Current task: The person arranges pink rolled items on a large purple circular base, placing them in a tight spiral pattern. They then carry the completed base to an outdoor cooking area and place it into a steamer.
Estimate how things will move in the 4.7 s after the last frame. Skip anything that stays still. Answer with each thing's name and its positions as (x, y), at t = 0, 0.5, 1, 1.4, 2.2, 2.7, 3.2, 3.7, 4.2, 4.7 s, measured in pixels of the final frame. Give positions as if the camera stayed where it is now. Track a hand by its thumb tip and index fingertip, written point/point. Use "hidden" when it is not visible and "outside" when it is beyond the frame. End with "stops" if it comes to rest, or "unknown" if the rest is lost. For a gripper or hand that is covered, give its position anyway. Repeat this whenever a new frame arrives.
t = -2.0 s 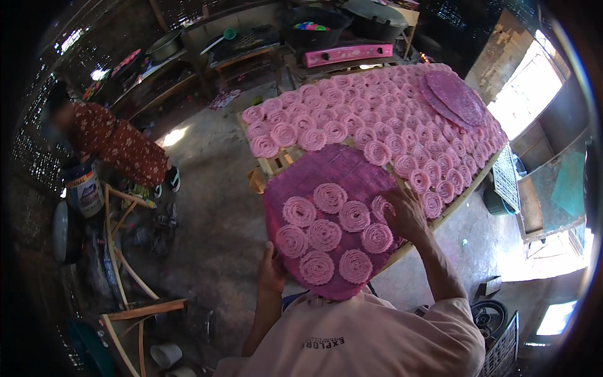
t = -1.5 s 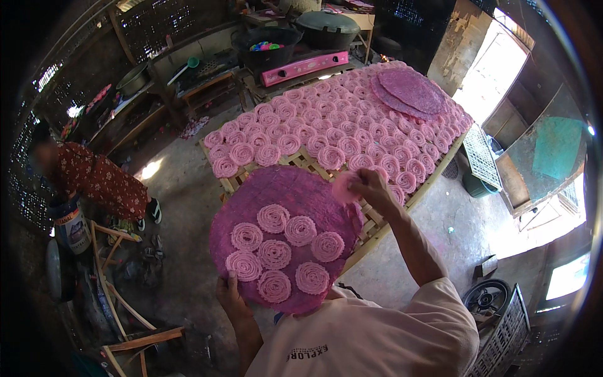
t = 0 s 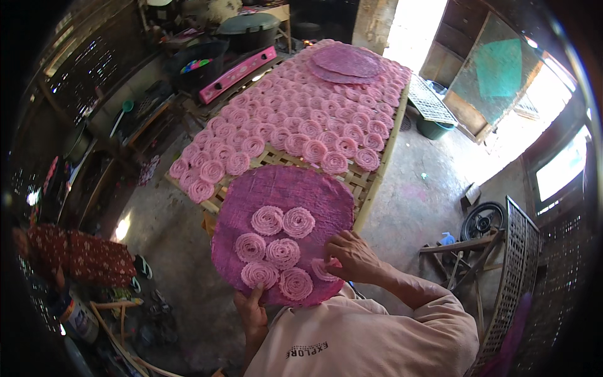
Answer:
round purple mat: (283, 236) (282, 235) (282, 235) (281, 236) (277, 240) (277, 245) (281, 246) (279, 246) (284, 247) (290, 248)
pink dough rosette: (325, 269) (354, 174) stops
pink dough rosette: (298, 222) (298, 222) (294, 228) (271, 153) stops
pink dough rosette: (268, 220) (268, 220) (268, 220) (268, 220) (261, 179) (255, 168) stops
pink dough rosette: (251, 247) (251, 247) (251, 247) (251, 247) (251, 247) (251, 247) (257, 260) (282, 161) (287, 160) (287, 160)
pink dough rosette: (283, 253) (283, 253) (283, 253) (283, 253) (283, 253) (283, 253) (283, 253) (283, 253) (291, 271) (308, 164)
left hand: (261, 285)/(249, 271) (258, 283)/(247, 272) (244, 277)/(249, 269) (252, 283)/(254, 281) (253, 289)/(254, 286) (256, 291)/(256, 281) (253, 291)/(258, 273) (251, 292)/(253, 273) (248, 295)/(255, 279) (251, 295)/(260, 282)
right hand: (328, 268)/(328, 254) (357, 169)/(358, 161) (296, 226)/(295, 214) (269, 151)/(267, 146) (264, 171)/(268, 163) (256, 206)/(254, 193) (261, 255)/(247, 242) (285, 159)/(286, 142) (299, 272)/(290, 261) (308, 160)/(309, 149)

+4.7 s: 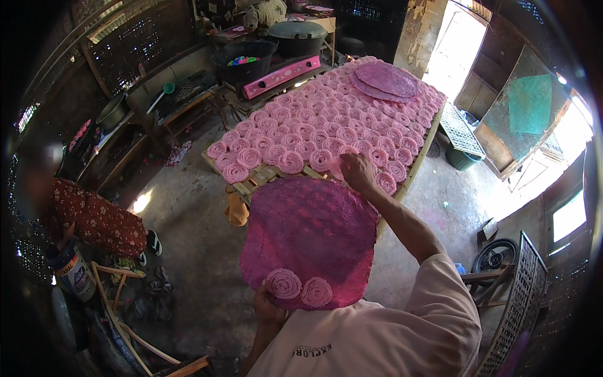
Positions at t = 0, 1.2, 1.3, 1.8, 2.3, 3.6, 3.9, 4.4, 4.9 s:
round purple mat: (310, 243) (304, 246) (307, 245) (306, 250) (281, 272) (451, 237) (458, 234) (455, 221) (457, 209)
pink dough rosette: (317, 292) (317, 292) (317, 292) (356, 239) (375, 198) (408, 185) hidden hidden hidden
left hand: (263, 282)/(274, 271) (292, 296)/(288, 281) (293, 296)/(290, 281) (291, 294)/(286, 280) (232, 316)/(221, 294) (466, 187)/(462, 173) (412, 110)/(409, 92) (406, 102)/(396, 89) (405, 94)/(401, 93)
right hand: (340, 164)/(343, 154) (339, 224)/(336, 211) (318, 292)/(307, 278) (359, 227)/(358, 216) (380, 207)/(382, 195) (479, 243)/(476, 240) (468, 238)/(467, 233) (470, 229)/(467, 227) (471, 216)/(468, 215)

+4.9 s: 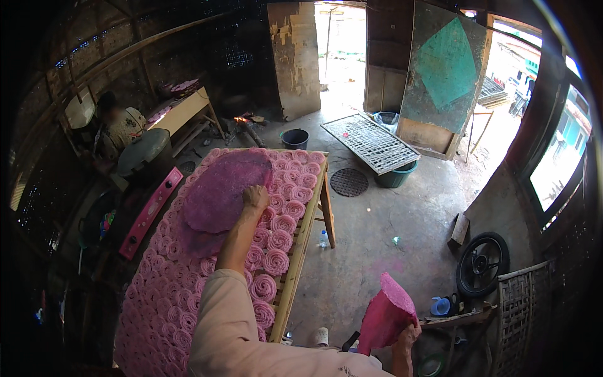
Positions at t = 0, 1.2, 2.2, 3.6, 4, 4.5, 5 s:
round purple mat: (387, 315) (392, 314) (493, 328) hidden hidden hidden hidden
stack of round purple mats: (226, 193) (226, 163) (495, 319) hidden hidden hidden hidden
left hand: (263, 192)/(259, 191) (244, 155)/(241, 155) (469, 343)/(485, 335) (361, 320)/(355, 318) (342, 313)/(339, 314) (356, 255)/(351, 260) (344, 209)/(338, 213)
right hand: (410, 318)/(407, 313) (419, 316)/(412, 312) (487, 320)/(485, 316) (420, 340)/(422, 336) (410, 328)/(409, 332) (415, 263)/(416, 266) (398, 191)/(397, 192)

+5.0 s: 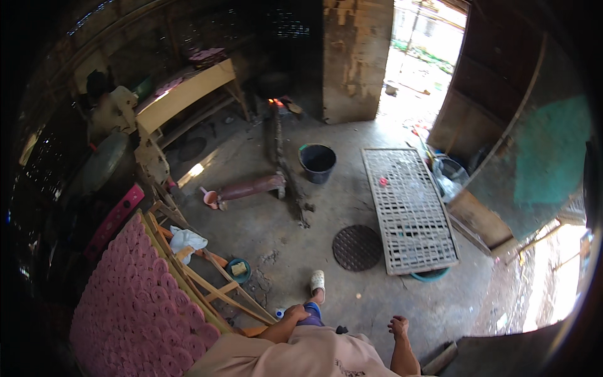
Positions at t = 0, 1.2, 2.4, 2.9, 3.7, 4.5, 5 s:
left hand: (309, 313)/(302, 309) (328, 162)/(325, 166) (393, 117)/(393, 119) (376, 104)/(374, 106) (389, 100)/(386, 100) (393, 83)/(392, 85) (382, 83)/(380, 85)
right hand: (393, 321)/(393, 317) (393, 159)/(392, 160) (367, 164)/(366, 168) (399, 142)/(400, 145) (421, 131)/(421, 133) (419, 103)/(418, 104) (414, 93)/(413, 95)

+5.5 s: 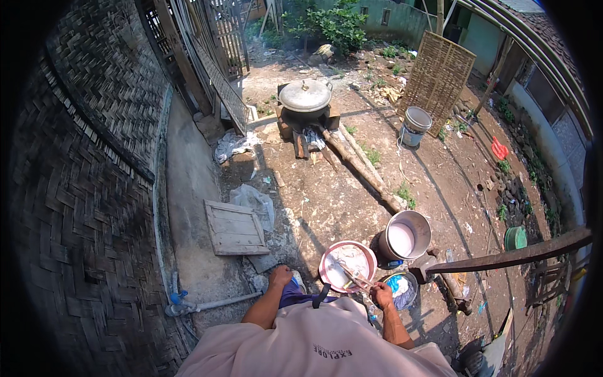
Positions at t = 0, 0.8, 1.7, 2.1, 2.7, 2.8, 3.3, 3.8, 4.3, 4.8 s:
round metal pot lid: (304, 95) (304, 95) (304, 95) (304, 95) (304, 95) (304, 95) (304, 95) (306, 97) (334, 80) (404, 165)
left hand: (293, 273)/(289, 271) (262, 190)/(260, 193) (272, 158)/(270, 161) (269, 193)/(267, 194) (271, 155)/(268, 158) (270, 152)/(267, 158) (260, 152)/(256, 160) (259, 147)/(256, 153) (256, 140)/(254, 145) (274, 148)/(270, 151)
right hand: (374, 287)/(373, 285) (349, 215)/(347, 214) (368, 186)/(368, 187) (362, 157)/(360, 158) (356, 177)/(353, 177) (352, 171)/(349, 171) (308, 100)/(310, 103) (305, 92)/(308, 97) (335, 82)/(337, 87) (396, 168)/(398, 175)

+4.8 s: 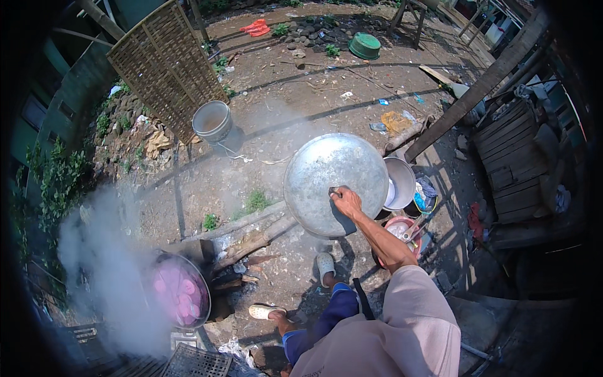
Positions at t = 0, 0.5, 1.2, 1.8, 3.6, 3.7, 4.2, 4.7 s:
round metal pot lid: (335, 185) (388, 183) stops
steamer rack of pink rosettes: (178, 292) (178, 292) (178, 292) (178, 292) (173, 302) (171, 302) (177, 313) (378, 280)
left hand: (287, 352)/(286, 353) (286, 366)/(285, 370) (292, 358)/(289, 358) (202, 311)/(191, 312) (159, 339)/(162, 335) (157, 340)/(160, 336) (130, 343)/(134, 338) (297, 285)/(297, 279)
right hand: (333, 196)/(338, 193) (396, 181)/(399, 183) (361, 225)/(363, 216) (248, 303)/(246, 298) (148, 258)/(153, 261) (146, 257)/(151, 260) (181, 265)/(187, 270) (443, 285)/(436, 287)

